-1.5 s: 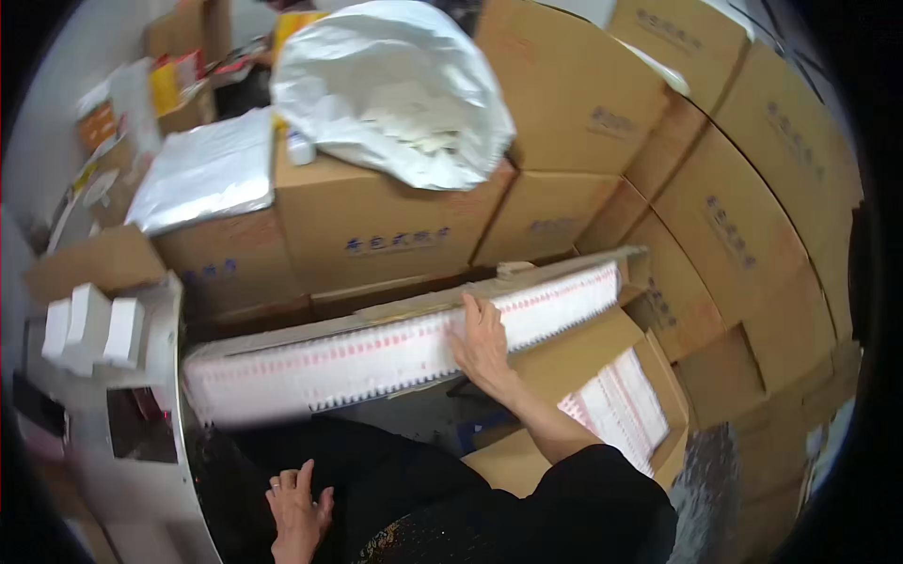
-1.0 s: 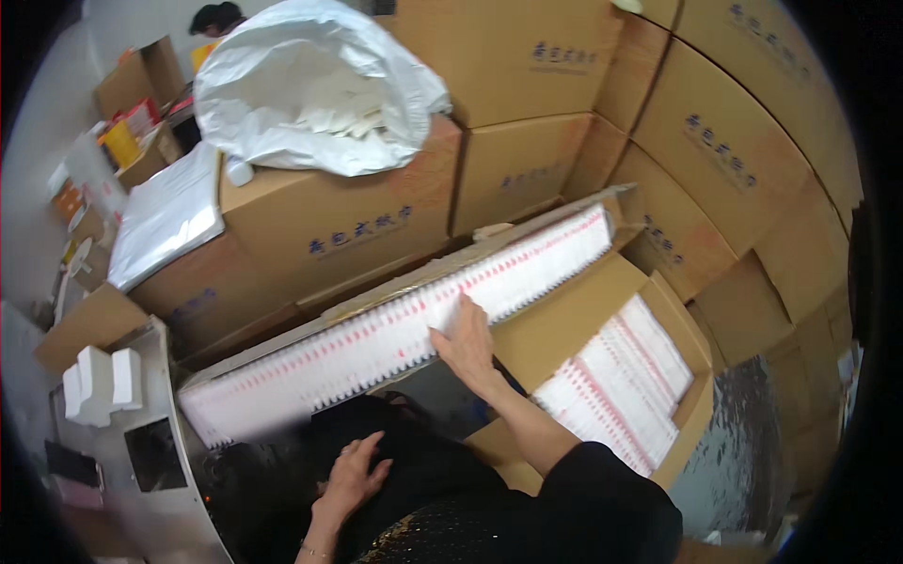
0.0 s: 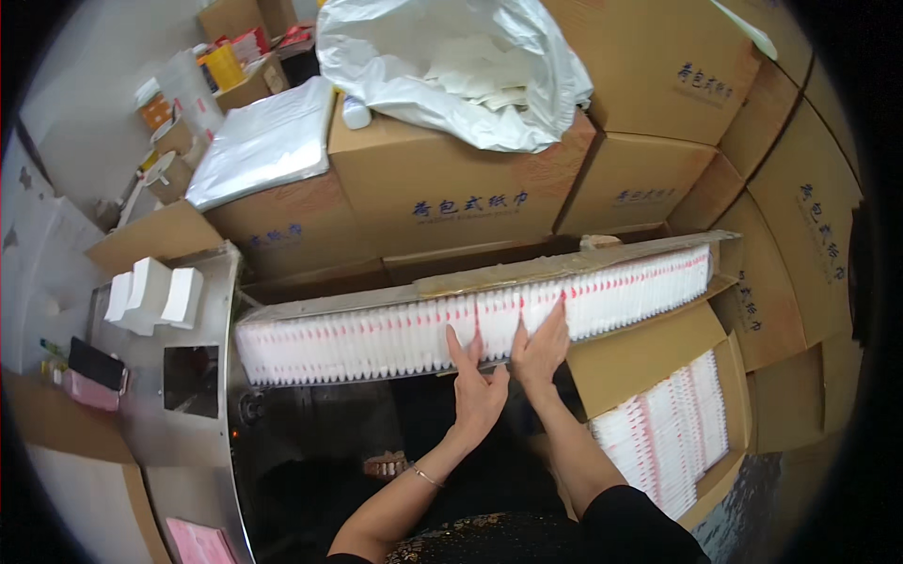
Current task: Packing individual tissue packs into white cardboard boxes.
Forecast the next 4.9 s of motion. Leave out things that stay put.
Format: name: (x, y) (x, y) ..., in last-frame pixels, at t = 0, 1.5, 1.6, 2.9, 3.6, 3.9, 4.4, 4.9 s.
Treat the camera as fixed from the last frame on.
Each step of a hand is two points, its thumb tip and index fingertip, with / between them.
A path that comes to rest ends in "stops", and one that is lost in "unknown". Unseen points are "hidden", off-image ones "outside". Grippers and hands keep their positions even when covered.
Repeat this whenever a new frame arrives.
row of tissue packs: (420, 336) (438, 324) (443, 323) (667, 447) stops
left hand: (501, 366)/(449, 331) (387, 353)/(348, 330) (394, 345)/(348, 319) (652, 416)/(667, 382) (558, 311)/(521, 277) stops
right hand: (521, 326)/(562, 300) (515, 312)/(543, 284) (492, 312)/(533, 280) (684, 456)/(704, 461) (599, 323)/(601, 313) (604, 307)/(614, 298) (593, 301)/(600, 301) (638, 286)/(645, 278)

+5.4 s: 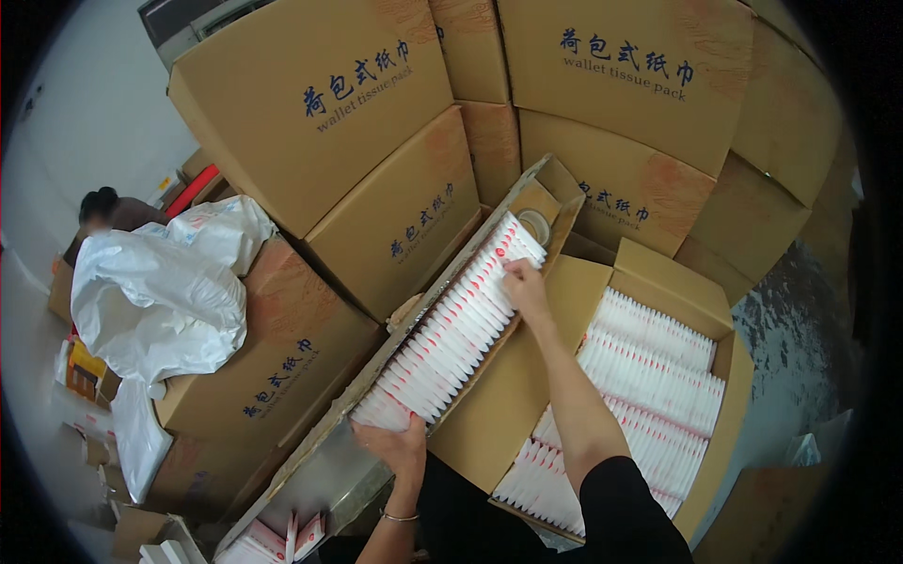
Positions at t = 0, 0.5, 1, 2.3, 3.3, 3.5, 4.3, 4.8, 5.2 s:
row of tissue packs: (440, 345) (386, 397) (461, 380) hidden hidden hidden hidden hidden hidden
small bunch of tissue packs: (516, 241) (516, 241) (516, 241) (475, 288) (287, 523) (256, 556) hidden hidden hidden
tape roll: (532, 227) (532, 227) (532, 227) hidden (289, 509) (286, 530) hidden hidden hidden
left hand: (413, 416)/(353, 408) (382, 446)/(316, 454) (433, 441)/(367, 410) (418, 517)/(418, 499) outside unknown
right hand: (493, 281)/(498, 271) (418, 381)/(436, 308) (512, 385)/(545, 307) (456, 301)/(486, 253) (307, 522)/(281, 483) (253, 553)/(238, 545) (193, 555)/(189, 551) outside outside

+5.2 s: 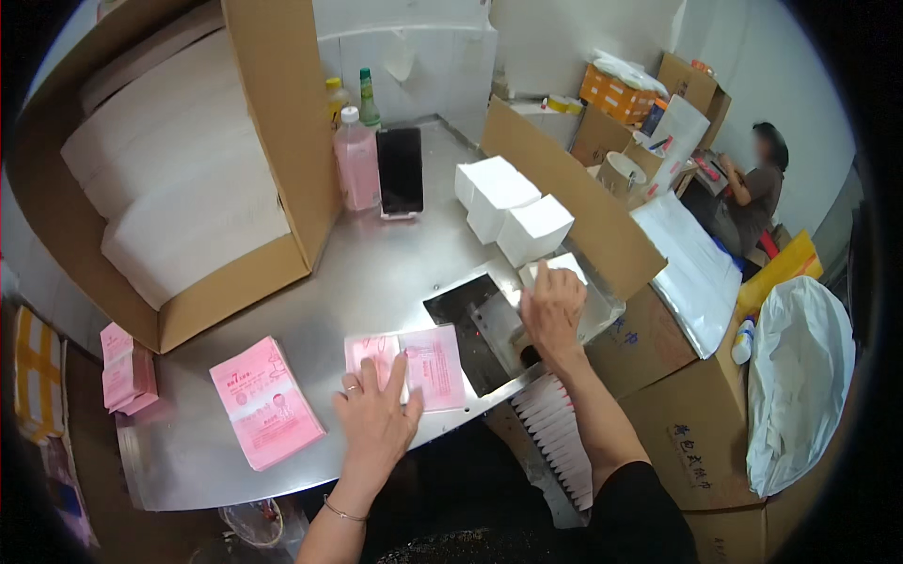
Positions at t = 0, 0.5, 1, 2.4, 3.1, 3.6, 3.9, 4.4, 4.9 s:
pink tissue wrapper: (405, 369) (431, 376) (454, 342) hidden hidden hidden hidden hidden hidden
pink tissue wrapper: (267, 402) (267, 402) (267, 402) (420, 368) (445, 386) (463, 340) hidden hidden hidden
pink tissue wrapper: hidden hidden hidden (269, 402) (269, 402) (269, 402) (268, 399) (425, 384) (385, 386)
white folded tissue: hidden hidden hidden hidden hidden (558, 289) (556, 284) (490, 314) hidden
left hand: (419, 397)/(395, 366) (437, 417)/(428, 383) (397, 429)/(397, 390) (427, 408)/(403, 360) (449, 417)/(439, 386) (407, 431)/(401, 385) (268, 444)/(262, 424) (418, 426)/(422, 404) (405, 416)/(381, 379)
right hand: (530, 290)/(538, 285) (545, 298)/(540, 277) (460, 339)/(456, 329) (421, 403)/(411, 384) (535, 307)/(532, 284) (455, 340)/(458, 332) (530, 305)/(538, 304) (500, 335)/(498, 309) (443, 342)/(438, 325)

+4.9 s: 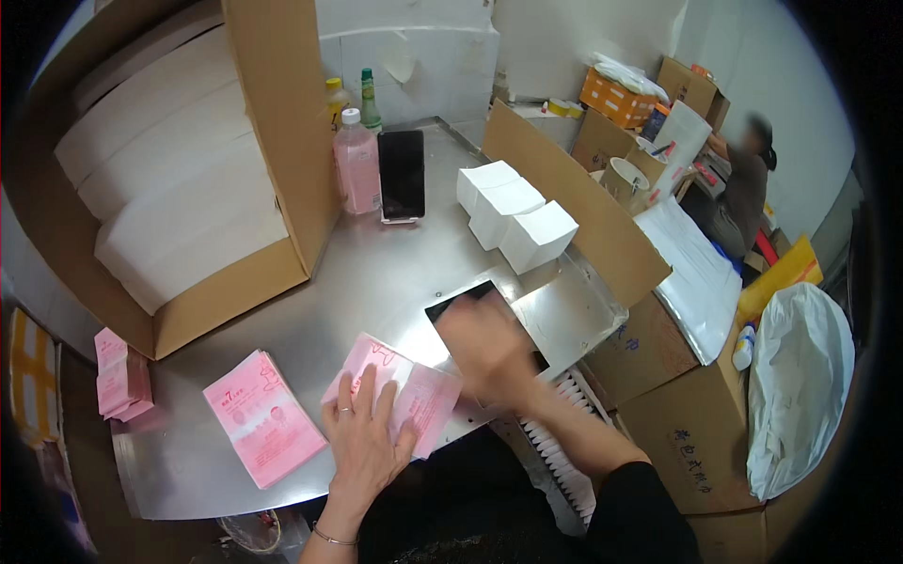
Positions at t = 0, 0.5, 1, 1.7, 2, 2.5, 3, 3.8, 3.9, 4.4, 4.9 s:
stack of white folded tissues: (539, 235) (568, 275) (573, 286) stops
pink tissue wrapper: (392, 395) (411, 385) (417, 391) (441, 351) hidden hidden hidden hidden hidden hidden hidden
pink tissue wrapper: (264, 419) (264, 419) (264, 419) (264, 419) (267, 404) (395, 400) (429, 391) (423, 388) (430, 386) (435, 386) (489, 352)
white folded tissue: hidden hidden hidden (586, 275) (586, 275) (586, 267) (424, 433) hidden hidden hidden hidden
white folded tissue: hidden hidden hidden hidden hidden hidden (584, 276) (584, 270) (585, 269) (426, 428) hidden
left hand: (412, 424)/(388, 386) (431, 420)/(409, 389) (439, 427)/(408, 401) (416, 437)/(417, 387) (299, 451)/(295, 431) (408, 432)/(410, 414) (424, 438)/(410, 394) (432, 413)/(409, 386) (436, 415)/(419, 391) (417, 432)/(411, 377) (338, 458)/(338, 450)
right hand: (453, 350)/(448, 332) (545, 299)/(557, 268) (566, 285)/(570, 281) (440, 365)/(431, 346) (522, 327)/(520, 315) (570, 284)/(573, 287) (436, 464)/(426, 449) (574, 287)/(575, 286) (578, 288)/(575, 285) (440, 452)/(417, 439) (499, 357)/(504, 353)

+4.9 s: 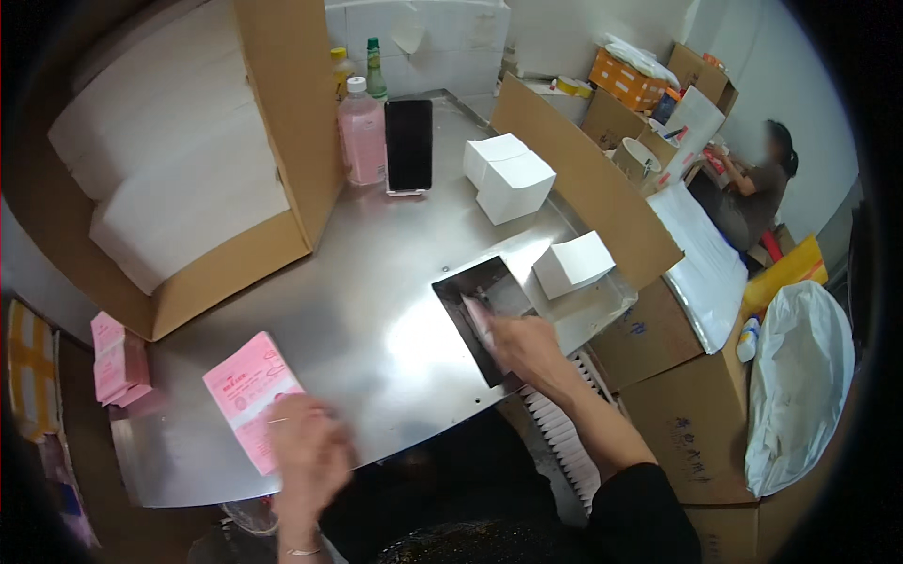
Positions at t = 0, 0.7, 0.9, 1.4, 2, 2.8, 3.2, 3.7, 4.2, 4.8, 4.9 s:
pink tissue wrapper: (258, 399) (409, 381) (395, 373) (387, 359) (399, 375) (410, 355) (478, 327) hidden hidden hidden hidden
pink tissue wrapper: hidden (255, 407) (255, 407) (255, 407) (255, 407) (255, 407) (255, 407) (353, 373) (402, 358) (411, 365) (417, 368)
white folded tissue: (583, 257) (432, 383) (415, 365) hidden hidden hidden hidden hidden hidden hidden hidden
white folded tissue: hidden hidden hidden hidden hidden (576, 262) (576, 262) (575, 255) (410, 355) hidden hidden
left hand: (333, 444)/(332, 435) (429, 417)/(428, 382) (419, 410)/(404, 362) (409, 401)/(379, 356) (434, 403)/(398, 363) (426, 408)/(406, 360) (313, 441)/(313, 432) (365, 425)/(364, 404) (411, 401)/(393, 357) (425, 400)/(393, 375) (427, 400)/(399, 375)
right hand: (492, 336)/(498, 331) (453, 402)/(430, 384) (421, 395)/(400, 372) (399, 385)/(381, 371) (556, 269)/(559, 267) (412, 374)/(408, 359) (500, 326)/(500, 321) (564, 279)/(565, 258) (412, 398)/(401, 374) (556, 278)/(557, 279) (559, 275)/(558, 277)

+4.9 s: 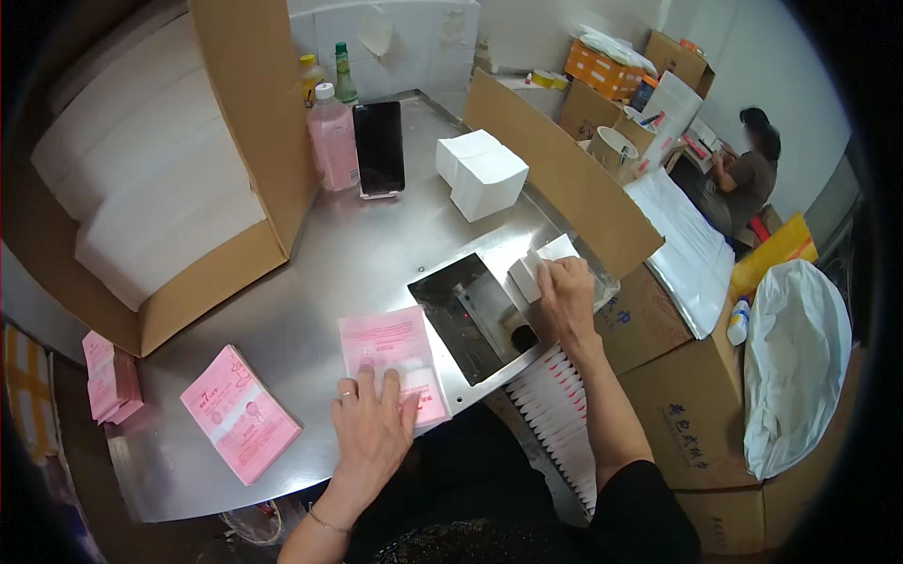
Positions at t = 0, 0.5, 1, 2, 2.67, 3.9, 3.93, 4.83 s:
pink tissue wrapper: (394, 369) (416, 383) (432, 330) hidden hidden hidden hidden hidden
pink tissue wrapper: (240, 413) (240, 413) (240, 413) (406, 380) (388, 366) (401, 340) (409, 335) hidden
pink tissue wrapper: hidden hidden hidden (246, 420) (246, 420) (246, 420) (246, 420) (392, 381)
white folded tissue: hidden hidden (553, 264) (406, 424) hidden hidden hidden hidden
white folded tissue: hidden hidden hidden hidden hidden (548, 263) (548, 263) (499, 277)
left hand: (415, 401)/(385, 377) (420, 412)/(403, 385) (378, 435)/(377, 395) (406, 432)/(384, 390) (413, 395)/(378, 366) (408, 430)/(405, 372) (404, 431)/(402, 375) (424, 423)/(423, 386)
right hand: (543, 270)/(543, 272) (533, 291)/(527, 267) (441, 327)/(436, 320) (423, 430)/(405, 407) (538, 278)/(542, 274) (408, 362)/(402, 342) (406, 349)/(403, 329) (506, 299)/(500, 269)

